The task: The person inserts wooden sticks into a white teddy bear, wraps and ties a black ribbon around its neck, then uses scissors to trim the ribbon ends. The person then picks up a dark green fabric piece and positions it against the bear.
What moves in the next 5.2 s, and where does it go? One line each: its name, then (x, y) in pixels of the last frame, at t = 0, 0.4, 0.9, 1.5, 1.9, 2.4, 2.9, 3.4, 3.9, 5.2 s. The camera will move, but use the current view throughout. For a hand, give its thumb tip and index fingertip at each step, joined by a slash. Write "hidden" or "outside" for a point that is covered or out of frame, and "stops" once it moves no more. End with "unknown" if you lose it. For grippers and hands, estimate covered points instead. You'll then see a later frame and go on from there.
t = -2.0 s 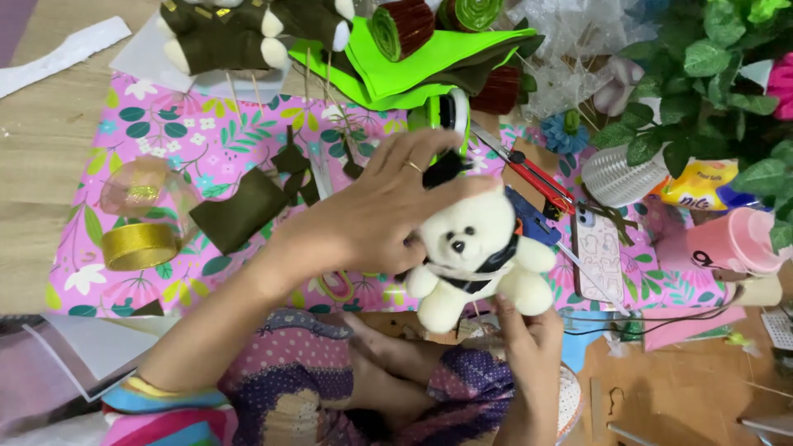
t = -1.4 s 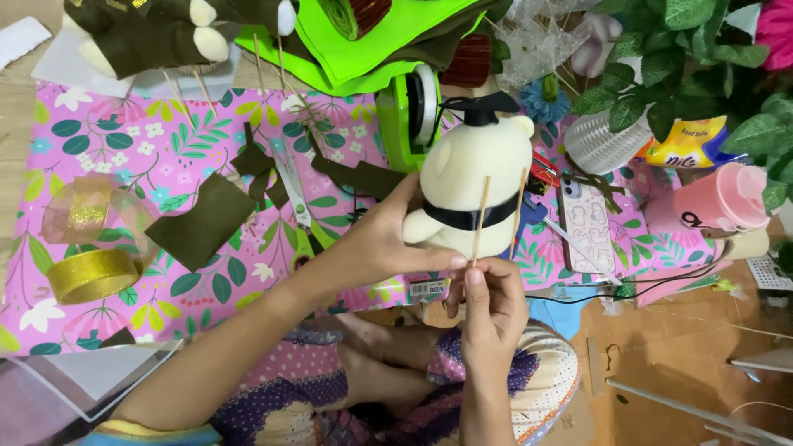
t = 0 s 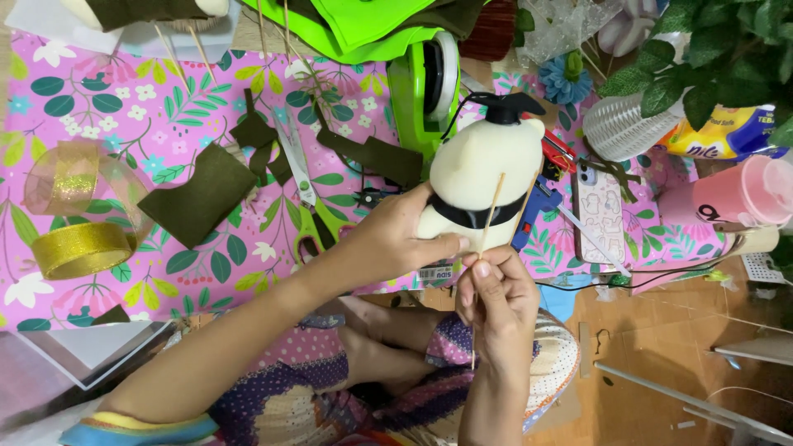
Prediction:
white teddy bear with black graduation cap and ribbon: (481, 186) (475, 183) (485, 203) (484, 224) (477, 229) (467, 233) (474, 244) (476, 253) (473, 254) (480, 270)
thin wooden stick: (477, 266) (465, 261) (466, 275) (449, 292) (441, 292) (460, 291) (462, 294) (454, 302) (452, 304) (456, 341)
thin wooden stick: (523, 211) (509, 220) (504, 259) (475, 283) (458, 298) (438, 315) (463, 332) (482, 336) (483, 331) (471, 364)
left hand: (465, 241)/(457, 208) (468, 211)/(455, 154) (489, 226)/(479, 165) (497, 242)/(477, 209) (488, 240)/(467, 216) (473, 223)/(457, 217) (469, 208)/(463, 217) (473, 207)/(473, 222) (473, 199)/(473, 218) (500, 287)/(490, 293)
right hand: (480, 262)/(468, 266) (462, 267)/(453, 263) (486, 307)/(478, 299) (489, 262)/(505, 255) (488, 270)/(506, 273) (492, 290)/(512, 291) (511, 302)/(531, 304) (524, 299)/(545, 303) (526, 299)/(546, 304) (533, 292)/(541, 293)

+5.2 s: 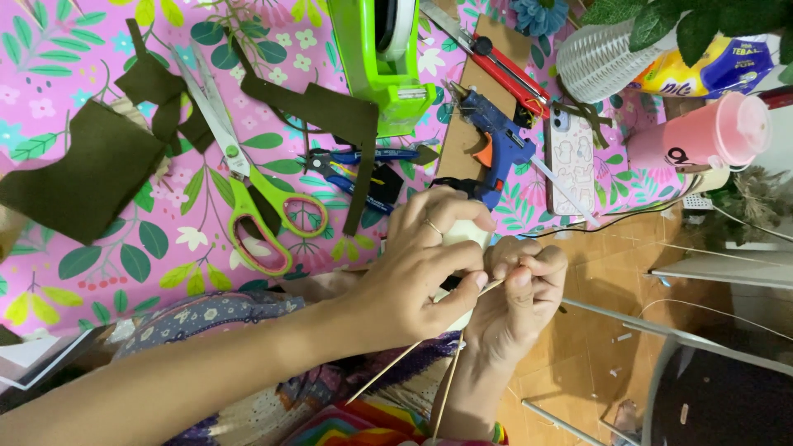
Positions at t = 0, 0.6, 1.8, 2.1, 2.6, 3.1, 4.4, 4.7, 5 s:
white teddy bear with black graduation cap and ribbon: (458, 254) (455, 256) (479, 254) (478, 250) (489, 213) (477, 202) (467, 208) stops
thin wooden stick: (434, 332) (433, 331) (453, 322) (457, 317) (487, 281) (473, 263) (466, 271) (470, 275) (471, 268)
thin wooden stick: (454, 365) (449, 364) (474, 361) (471, 352) hidden hidden hidden hidden hidden
left hand: (483, 274)/(471, 280) (475, 269)/(462, 278) (501, 300)/(475, 196) (498, 301)/(465, 196) (485, 270)/(465, 172) (461, 243)/(448, 163) (469, 237)/(444, 169) (466, 235)/(445, 165) (470, 226)/(444, 165)
right hand: (518, 272)/(526, 272) (516, 274)/(525, 269) (553, 287)/(556, 283) (558, 295)/(565, 297) (533, 280)/(569, 280) (504, 264)/(498, 259) (520, 281)/(510, 277) (525, 291)/(518, 287) (538, 293)/(522, 283)

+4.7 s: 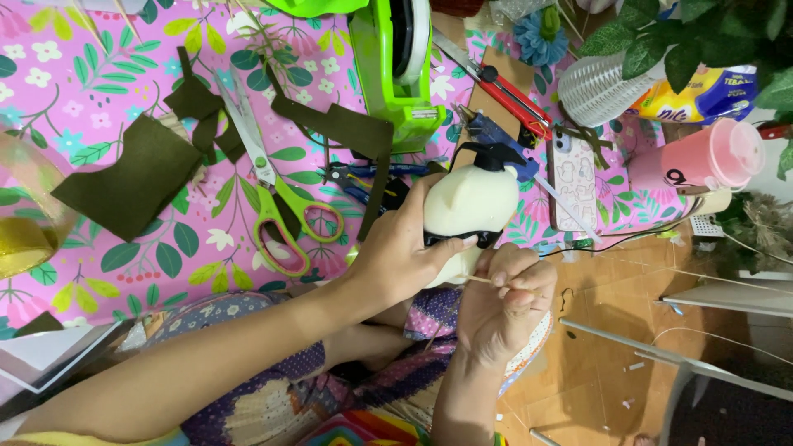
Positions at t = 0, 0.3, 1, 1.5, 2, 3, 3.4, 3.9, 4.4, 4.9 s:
white teddy bear with black graduation cap and ribbon: (468, 218) (468, 219) (458, 223) (441, 207) (467, 227) (543, 162) (469, 135) (664, 44) (531, 5) outside
thin wooden stick: (471, 279) (472, 274) (479, 273) (490, 314) (538, 341) (497, 304) (482, 288) (462, 266) (441, 243) (454, 251)
thin wooden stick: hidden hidden hidden (489, 297) (500, 289) (539, 254) (469, 227) (570, 177) (495, 146) (493, 155)
left hand: (468, 243)/(449, 179) (472, 234)/(449, 179) (470, 226)/(446, 187) (450, 195)/(429, 174) (474, 262)/(459, 174) (479, 287)/(458, 195) (460, 214)/(447, 254) (679, 105)/(625, 95) (519, 33)/(504, 49) (517, 13)/(514, 43)
right hand: (522, 293)/(516, 291) (535, 297)/(521, 289) (545, 287)/(528, 280) (601, 300)/(583, 299) (631, 297)/(617, 295) (541, 258)/(521, 252) (467, 250)/(444, 256) (566, 196)/(519, 220) (503, 149)/(478, 183) (501, 146)/(487, 183)

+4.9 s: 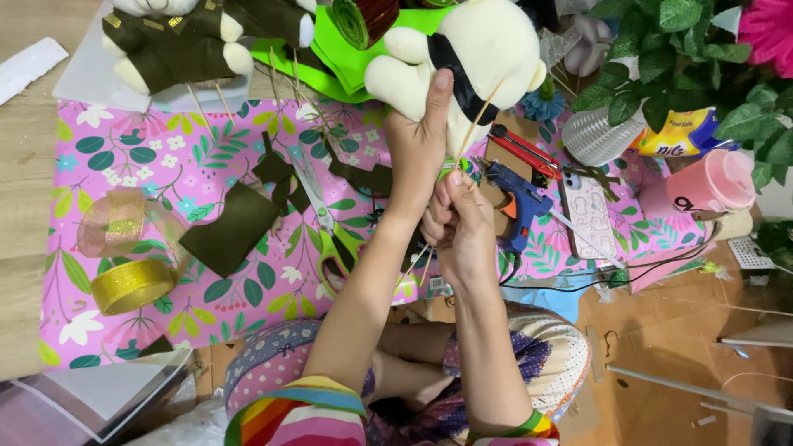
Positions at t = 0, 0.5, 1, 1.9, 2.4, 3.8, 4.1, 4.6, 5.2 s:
white teddy bear with black graduation cap and ribbon: (461, 68) (458, 65) (449, 65) (468, 84) (449, 99) (254, 84) (187, 110) (240, 133) (366, 160)
thin wooden stick: (426, 263) (425, 267) (415, 272) (427, 297) (443, 333) (421, 300) (420, 218) (375, 191) (333, 166)
thin wooden stick: (449, 183) (448, 183) (441, 183) (435, 247) (447, 288) (268, 197) (236, 220) (265, 224) (391, 243)
left hand: (447, 82)/(454, 101) (443, 76)/(451, 99) (434, 72)/(446, 92) (463, 75)/(451, 87) (435, 73)/(421, 92) (145, 104)/(231, 54) (92, 156)/(145, 92) (164, 126)/(207, 117) (336, 198)/(296, 160)
right hand: (453, 175)/(447, 205) (448, 174)/(444, 205) (442, 177)/(439, 210) (456, 201)/(453, 233) (464, 241)/(465, 271) (500, 212)/(457, 214) (565, 97)/(522, 75) (330, 172)/(318, 158) (414, 166)/(434, 147)

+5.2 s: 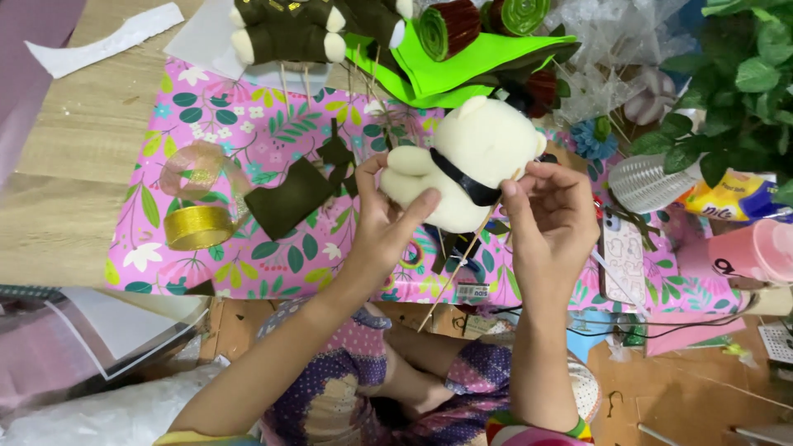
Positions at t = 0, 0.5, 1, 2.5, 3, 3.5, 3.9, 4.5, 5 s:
white teddy bear with black graduation cap and ribbon: (465, 167) (485, 167) (487, 205) (506, 250) (499, 243) (491, 244) (495, 245) (499, 231) (487, 252)
thin wooden stick: (471, 248) (497, 242) (522, 236) (535, 255) (526, 254) (525, 252) (530, 252) (525, 282) (521, 313)
left hand: (432, 196)/(395, 156) (460, 223)/(422, 190) (502, 227)/(454, 118) (529, 251)/(526, 221) (530, 226)/(512, 211) (518, 222)/(502, 213) (520, 227)/(498, 217) (526, 222)/(504, 192) (509, 217)/(492, 217)
right hand: (510, 181)/(532, 167) (516, 211)/(528, 195) (519, 239)/(526, 237) (543, 264)/(545, 263) (534, 264)/(539, 263) (532, 261)/(537, 261) (535, 263)/(538, 267) (518, 249)/(529, 240) (558, 258)/(554, 265)

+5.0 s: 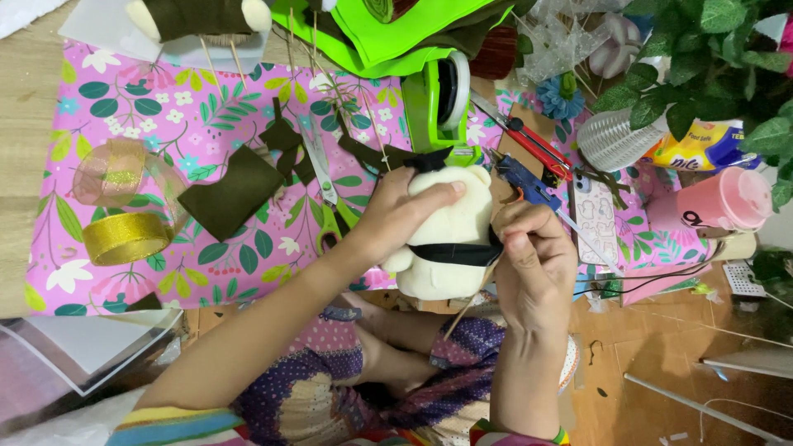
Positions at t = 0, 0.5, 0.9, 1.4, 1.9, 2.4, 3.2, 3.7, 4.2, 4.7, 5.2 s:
white teddy bear with black graduation cap and ribbon: (444, 229) (452, 221) (458, 225) (451, 207) (441, 219) (437, 218) (391, 172) (271, 117) (352, 145) (405, 144) (421, 154)
thin wooden stick: (477, 291) (497, 276) (493, 280) (479, 280) (463, 275) (479, 261) (557, 281) (408, 196) (381, 241) stops
left hand: (461, 190)/(447, 190) (471, 177)/(460, 184) (471, 194)/(448, 155) (503, 241)/(489, 237) (490, 230)/(486, 238) (486, 232)/(491, 234) (337, 115)/(361, 106) (242, 77)/(264, 90) (292, 86)/(308, 104) (333, 111)/(362, 113) (390, 165)/(394, 163)
right hand: (511, 230)/(509, 237) (557, 252)/(554, 257) (536, 232)/(536, 238) (511, 221)/(511, 222) (521, 230)/(521, 233) (531, 238)/(529, 242) (696, 223)/(693, 208) (419, 127)/(429, 79) (446, 145)/(440, 132) (411, 180)/(432, 147) (486, 182)/(464, 153)

